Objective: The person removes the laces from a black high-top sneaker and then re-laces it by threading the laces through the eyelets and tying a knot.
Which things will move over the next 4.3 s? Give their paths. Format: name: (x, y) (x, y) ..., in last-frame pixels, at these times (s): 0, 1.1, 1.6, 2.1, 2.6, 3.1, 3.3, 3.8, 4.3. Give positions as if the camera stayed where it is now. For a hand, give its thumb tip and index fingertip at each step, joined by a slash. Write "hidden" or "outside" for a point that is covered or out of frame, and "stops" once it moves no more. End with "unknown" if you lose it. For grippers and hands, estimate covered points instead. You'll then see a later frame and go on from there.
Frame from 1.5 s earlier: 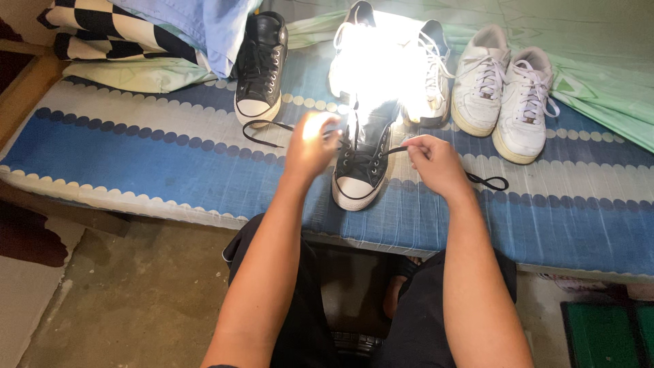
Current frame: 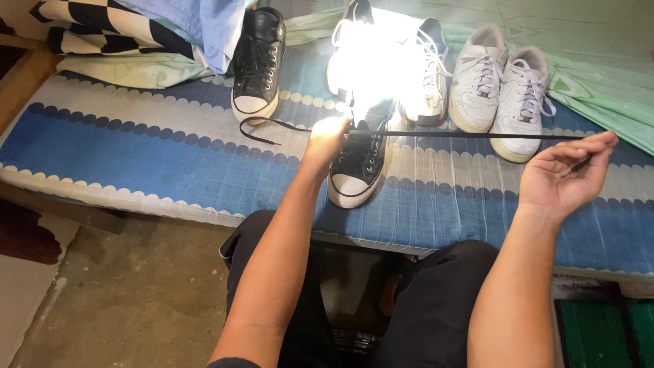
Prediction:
black high-top sneaker: (359, 164) (359, 164) (365, 165) (367, 163) (375, 163) (375, 163) (376, 163) (374, 165) (369, 170)
black shoelace: (409, 134) (393, 168) (393, 165) (393, 166) (380, 158) (376, 148) (375, 150) (372, 149) (363, 146)
left hand: (351, 119)/(353, 128) (359, 127)/(348, 127) (366, 139)/(357, 131) (365, 155)/(343, 134) (366, 151)/(353, 143) (362, 150)/(351, 142) (363, 149)/(351, 141) (369, 150)/(350, 144) (361, 149)/(365, 150)
right hand: (611, 150)/(611, 141) (505, 117)/(494, 117) (464, 121)/(461, 117) (422, 132)/(423, 128) (391, 144)/(391, 137) (386, 148)/(385, 142) (384, 149)/(383, 143) (379, 149)/(378, 144) (371, 146)/(376, 145)

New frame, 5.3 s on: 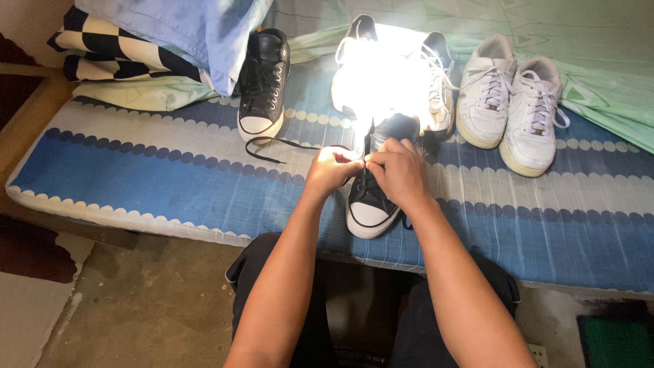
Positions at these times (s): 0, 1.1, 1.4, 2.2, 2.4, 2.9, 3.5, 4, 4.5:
black shoelace: (364, 164) (354, 161) (358, 161) (337, 167) (303, 158) (342, 160) (302, 158) (348, 156) (364, 166)
left hand: (360, 165)/(357, 164) (348, 153)/(344, 144) (360, 163)/(355, 161) (321, 142)/(308, 126) (362, 165)/(356, 159) (341, 153)/(334, 152) (351, 177)/(341, 169) (362, 153)/(360, 149) (371, 173)/(356, 178)
right hand: (368, 166)/(369, 161) (399, 153)/(405, 138) (392, 160)/(393, 139) (400, 154)/(396, 143) (401, 152)/(397, 142) (398, 161)/(397, 138) (394, 163)/(398, 137) (372, 172)/(379, 147) (368, 171)/(372, 164)

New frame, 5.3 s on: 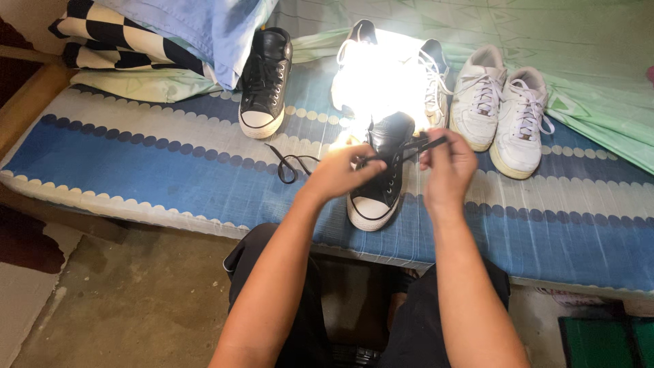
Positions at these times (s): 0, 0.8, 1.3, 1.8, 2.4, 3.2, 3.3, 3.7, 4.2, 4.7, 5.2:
black shoelace: (393, 152) (416, 153) (407, 182) (375, 134) (332, 156) (370, 157) (368, 159) (357, 146) (363, 137) (362, 136) (382, 158)
left hand: (382, 168)/(372, 166) (363, 157)/(356, 136) (381, 154)/(382, 156) (340, 127)/(334, 142) (280, 107)/(285, 128) (374, 148)/(372, 161) (372, 147)/(372, 157) (322, 116)/(324, 131) (286, 110)/(298, 125) (287, 121)/(294, 126) (376, 147)/(378, 132)
right hand: (436, 134)/(431, 133) (477, 128)/(470, 130) (418, 141)/(412, 140) (497, 128)/(486, 130) (513, 132)/(504, 133) (372, 171)/(371, 157) (372, 169)/(370, 171) (418, 145)/(410, 160) (504, 126)/(487, 140) (535, 130)/(519, 131) (408, 162)/(404, 149)

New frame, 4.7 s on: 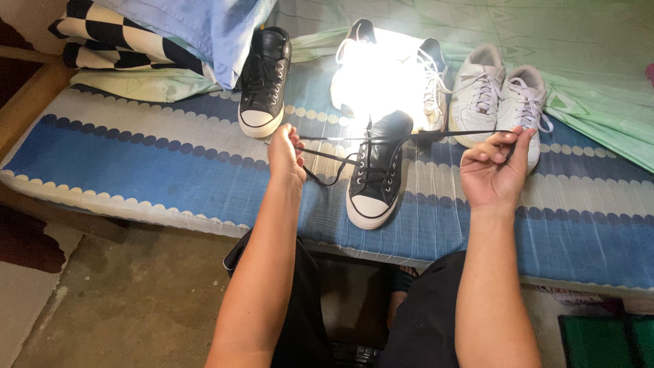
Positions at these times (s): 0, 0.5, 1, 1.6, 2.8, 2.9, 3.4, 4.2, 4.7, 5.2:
black shoelace: (363, 138) (382, 159) (390, 162) (380, 163) (346, 169) (350, 169) (326, 159) (327, 162) stops
left hand: (287, 123)/(295, 128) (376, 148)/(378, 133) (382, 164)/(375, 169) (375, 161)/(375, 143) (351, 134)/(345, 130) (357, 138)/(348, 134) (375, 155)/(373, 154) (382, 163)/(381, 164) (384, 164)/(387, 164) (387, 166)/(388, 163)
right hand: (534, 132)/(518, 133) (408, 163)/(404, 151) (413, 160)/(406, 153) (393, 163)/(386, 157) (394, 152)/(420, 139) (394, 155)/(415, 140) (403, 146)/(398, 142) (397, 146)/(396, 148) (400, 156)/(396, 153) (400, 164)/(400, 163)

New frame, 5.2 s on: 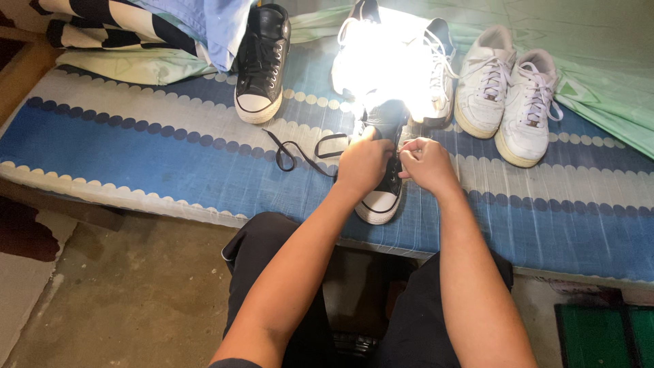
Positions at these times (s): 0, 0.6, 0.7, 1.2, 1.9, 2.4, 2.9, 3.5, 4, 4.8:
black shoelace: (329, 151) (399, 150) stops
left hand: (389, 154)/(390, 151) (353, 126)/(357, 117) (341, 117)/(345, 109) (345, 122)/(354, 110) (343, 147)/(347, 140) (346, 154)/(348, 145) (356, 146)/(349, 147) (340, 142)/(338, 144) (344, 137)/(337, 138) (340, 135)/(335, 136)
right hand: (403, 151)/(402, 150) (471, 139)/(467, 138) (505, 143)/(496, 140) (461, 138)/(468, 117) (501, 128)/(495, 124) (491, 131)/(498, 115) (406, 156)/(403, 156) (441, 143)/(432, 149) (401, 157)/(405, 143) (408, 154)/(412, 158)

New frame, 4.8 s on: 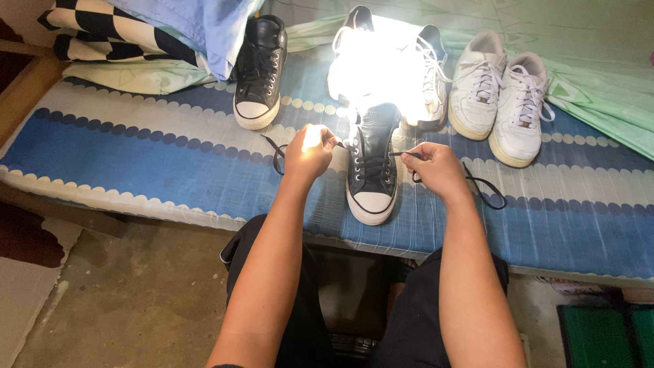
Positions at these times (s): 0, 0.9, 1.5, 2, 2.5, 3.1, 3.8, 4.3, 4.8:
black shoelace: (390, 154) (389, 150) (384, 126) (391, 117) (396, 146) (396, 160) (364, 149) (360, 148) (357, 147)
left hand: (336, 140)/(331, 141) (392, 161)/(398, 138) (348, 124)/(345, 118) (338, 122)/(333, 117) (367, 140)/(371, 131) (361, 150)/(345, 127) (357, 146)/(349, 141) (357, 148)/(350, 144) (354, 144)/(348, 146)
right hand: (403, 157)/(408, 161) (401, 146)/(397, 151) (452, 125)/(447, 122) (538, 132)/(553, 120) (545, 125)/(529, 132) (425, 126)/(421, 117) (373, 142)/(376, 139) (367, 147)/(371, 144) (364, 148)/(365, 143)

